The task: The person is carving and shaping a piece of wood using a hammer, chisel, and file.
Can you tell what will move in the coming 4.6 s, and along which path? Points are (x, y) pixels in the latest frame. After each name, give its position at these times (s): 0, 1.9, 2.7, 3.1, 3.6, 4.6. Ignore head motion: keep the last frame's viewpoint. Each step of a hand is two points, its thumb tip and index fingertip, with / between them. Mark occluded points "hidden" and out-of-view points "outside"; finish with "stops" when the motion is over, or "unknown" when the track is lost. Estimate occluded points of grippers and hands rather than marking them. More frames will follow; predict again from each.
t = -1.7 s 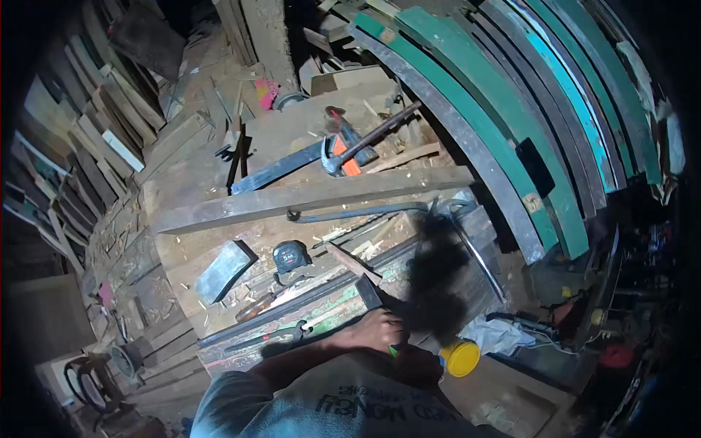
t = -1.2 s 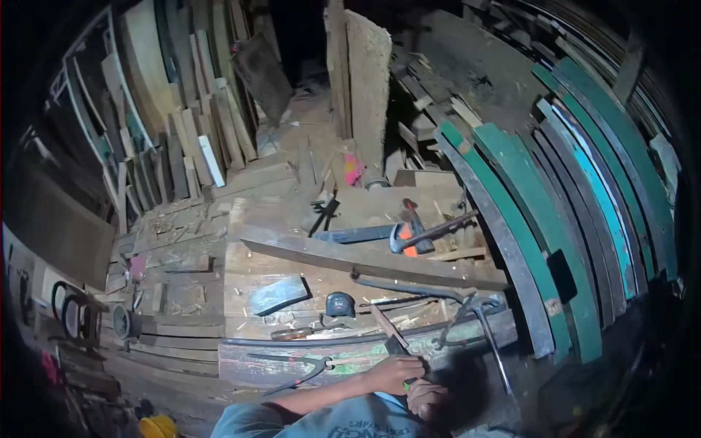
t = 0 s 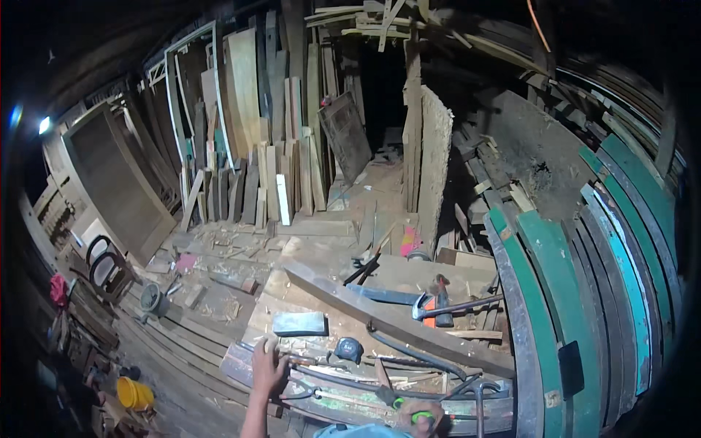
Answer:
wide chisel with green and black handle: (399, 403) (334, 334) (336, 351) (309, 357) stops
left hand: (287, 359)/(276, 342) (309, 327)/(310, 306) (301, 344)/(308, 327) (285, 332)/(284, 332) (289, 340)/(289, 340) (283, 339)/(283, 328)
right hand: (426, 413)/(418, 403) (361, 329)/(363, 332) (389, 345)/(379, 349) (347, 371)/(347, 369) (317, 377)/(325, 363) unknown

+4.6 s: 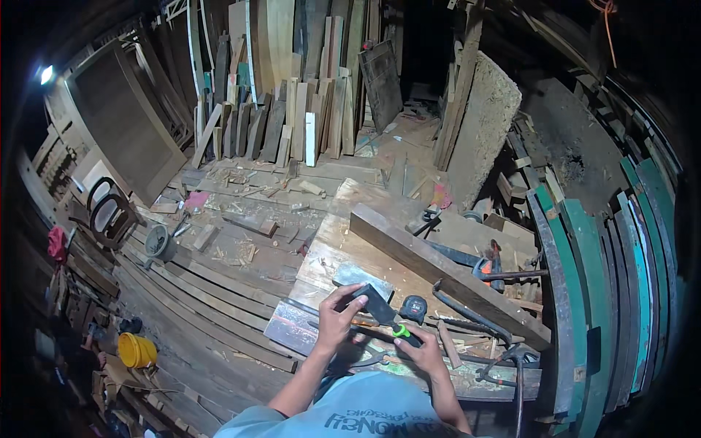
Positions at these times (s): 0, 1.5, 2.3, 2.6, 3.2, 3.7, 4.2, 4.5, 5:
wide chisel with green and black handle: (395, 325) (398, 305) (385, 298) (391, 290) (387, 296) (404, 301) (436, 314) (397, 282) (387, 281)
left hand: (365, 300)/(363, 286) (336, 282)/(336, 264) (351, 276)/(338, 255) (351, 277)/(343, 253) (353, 281)/(348, 252) (368, 288)/(365, 256) (397, 298)/(396, 261) (360, 275)/(346, 240) (354, 274)/(342, 242)

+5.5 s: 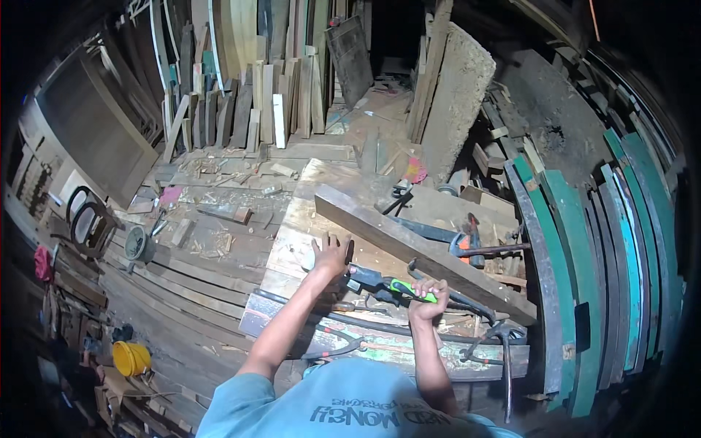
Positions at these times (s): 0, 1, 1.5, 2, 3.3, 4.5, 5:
wide chisel with green and black handle: (391, 284) (347, 267) (393, 291) (397, 281) (392, 278) (410, 295) (348, 260)
left hand: (352, 272)/(347, 234) (314, 261)/(295, 233) (351, 281)/(346, 245) (350, 267)/(348, 236) (353, 267)/(344, 234) (369, 281)/(359, 251) (312, 254)/(298, 231)
right hand: (438, 288)/(435, 292) (391, 267)/(389, 271) (440, 295)/(436, 299) (452, 284)/(447, 289) (444, 280)/(440, 284) (460, 295)/(455, 300) (394, 252)/(391, 259)

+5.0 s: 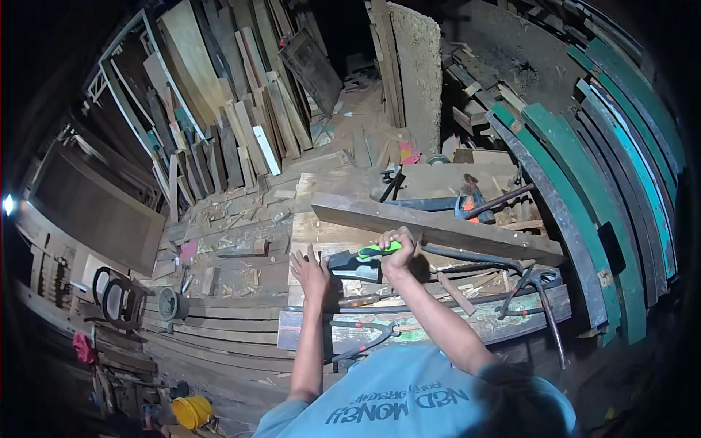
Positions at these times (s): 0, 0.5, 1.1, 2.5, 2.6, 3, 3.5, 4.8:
wide chisel with green and black handle: (360, 255) (416, 265) (362, 249) (369, 250) (379, 251) (423, 256) (361, 254) (407, 268)
left hand: (327, 260)/(308, 244) (380, 271)/(370, 250) (326, 252)/(314, 234) (356, 232)/(361, 231) (366, 233)/(370, 234) (411, 236)/(412, 236) (355, 234)/(357, 235) (395, 249)/(396, 249)
right hand: (398, 233)/(398, 240) (459, 247)/(457, 254) (413, 220)/(402, 233) (416, 222)/(405, 232) (427, 225)/(416, 236) (475, 236)/(463, 247) (411, 232)/(401, 242) (458, 252)/(448, 261)

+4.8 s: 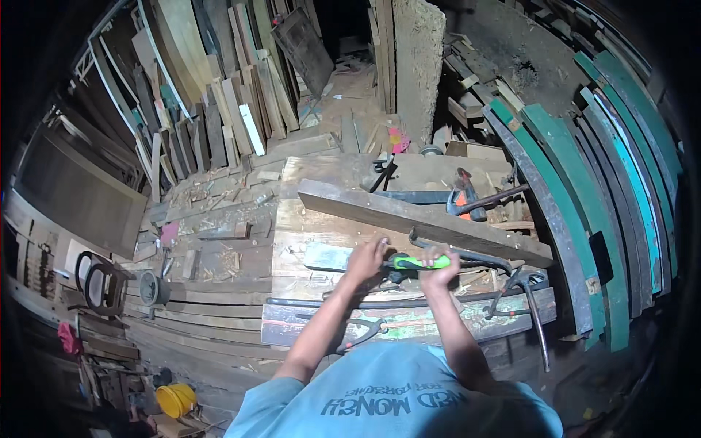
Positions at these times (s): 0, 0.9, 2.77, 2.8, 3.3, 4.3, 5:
wide chisel with green and black handle: (395, 263) (364, 252) (350, 254) (350, 254) (410, 274) (436, 269) (385, 254)
left hand: (384, 242)/(384, 241) (356, 232)/(356, 230) (345, 230)/(348, 231) (344, 231)/(347, 233) (402, 250)/(403, 250) (426, 247)/(426, 246) (375, 235)/(376, 234)
right hand: (449, 250)/(439, 257) (418, 235)/(410, 244) (404, 239)/(396, 247) (402, 240)/(393, 247) (465, 263)/(453, 272) (493, 257)/(481, 267) (438, 234)/(429, 243)

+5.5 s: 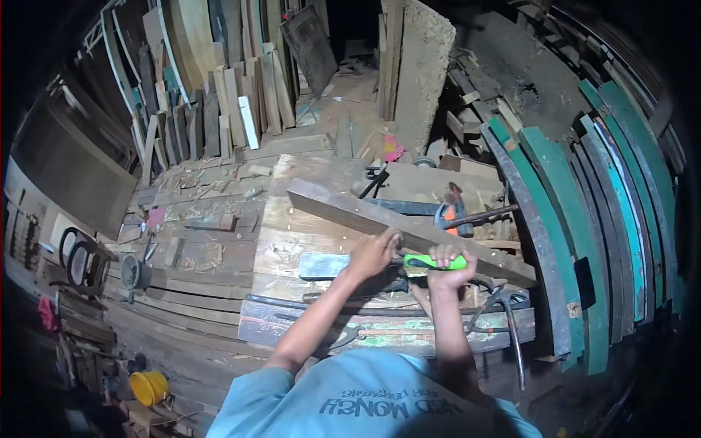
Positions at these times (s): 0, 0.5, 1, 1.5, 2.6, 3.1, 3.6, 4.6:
wide chisel with green and black handle: (405, 261) (372, 260) (398, 258) (374, 265) (393, 254) (339, 264) (392, 268) (393, 279)
gray rectangular sharpening stone: (328, 266) (328, 266) (328, 266) (328, 266) (336, 269) (305, 273) stops
left hand: (393, 239)/(393, 238) (362, 239)/(363, 239) (389, 236)/(388, 234) (366, 243)/(366, 242) (317, 283)/(314, 250) (314, 244)/(313, 239) (389, 245)/(383, 257) (392, 257)/(382, 269)
right hand: (466, 251)/(454, 260) (427, 243)/(417, 252) (461, 248)/(449, 257) (430, 252)/(421, 260) (452, 241)/(442, 251) (392, 242)/(384, 251) (446, 256)/(435, 266) (448, 266)/(437, 275)

